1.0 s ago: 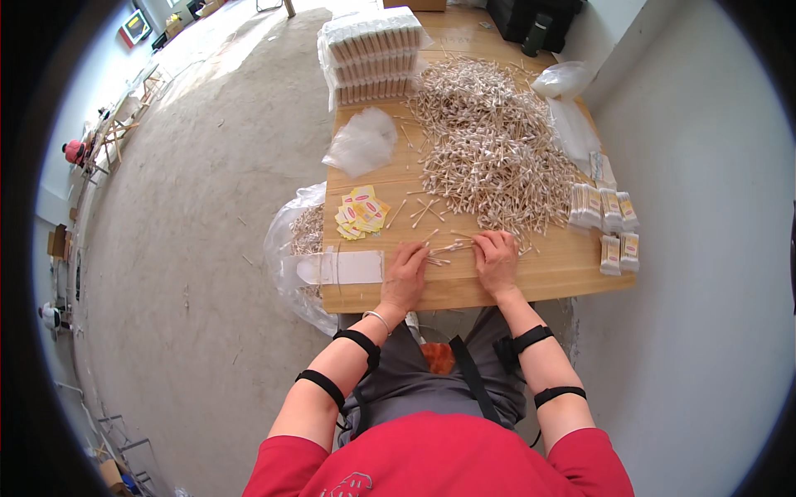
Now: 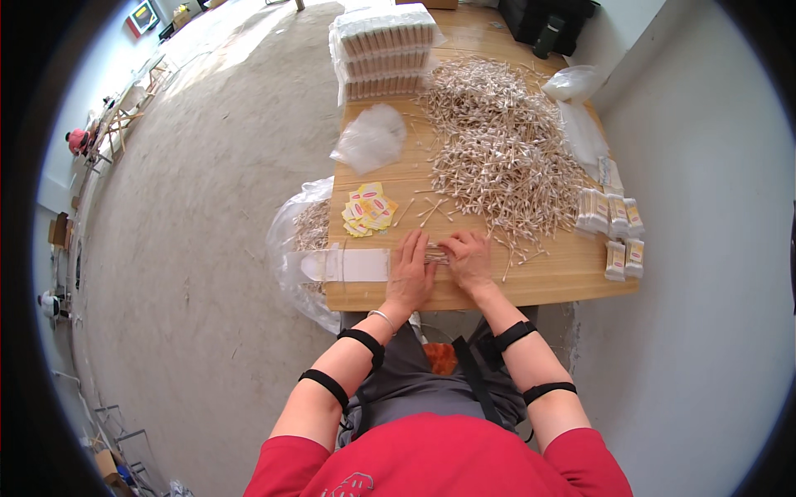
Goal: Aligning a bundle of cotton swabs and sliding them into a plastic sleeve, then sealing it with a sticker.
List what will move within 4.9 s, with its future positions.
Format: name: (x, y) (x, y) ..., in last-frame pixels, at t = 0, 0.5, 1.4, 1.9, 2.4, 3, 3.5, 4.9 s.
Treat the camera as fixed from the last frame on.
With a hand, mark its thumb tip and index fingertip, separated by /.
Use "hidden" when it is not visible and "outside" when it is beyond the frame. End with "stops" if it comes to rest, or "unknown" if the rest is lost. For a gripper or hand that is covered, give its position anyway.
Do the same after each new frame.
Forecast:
left hand: (431, 261)/(429, 239) (433, 263)/(431, 244) (434, 269)/(427, 238) (435, 268)/(430, 241) (456, 274)/(438, 228) (455, 297)/(433, 244) (457, 297)/(428, 239) (432, 257)/(422, 228)
right hand: (446, 249)/(443, 245) (472, 250)/(472, 244) (458, 246)/(459, 233) (441, 248)/(438, 234) (476, 254)/(476, 234) (454, 257)/(446, 238) (456, 247)/(455, 227) (442, 266)/(452, 237)

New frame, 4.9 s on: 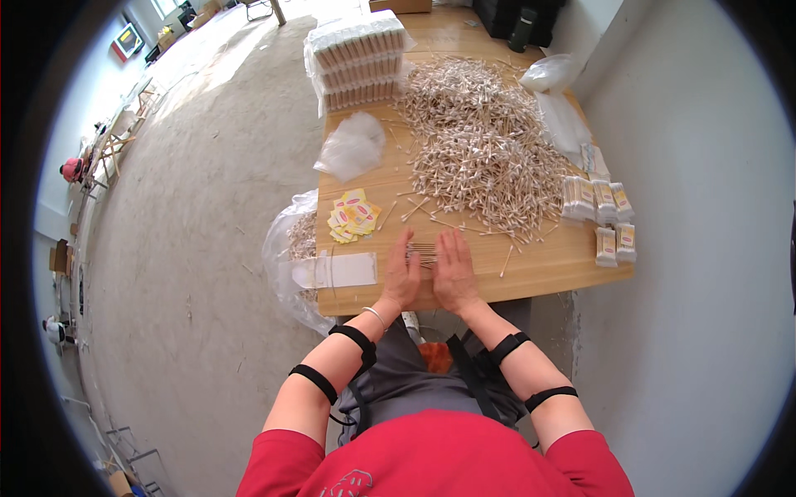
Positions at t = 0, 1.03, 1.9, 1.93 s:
left hand: (420, 258)/(409, 231) (393, 242)/(391, 226) stops
right hand: (430, 266)/(438, 237) (409, 279)/(419, 235) (425, 242)/(428, 223) (425, 242)/(427, 223)

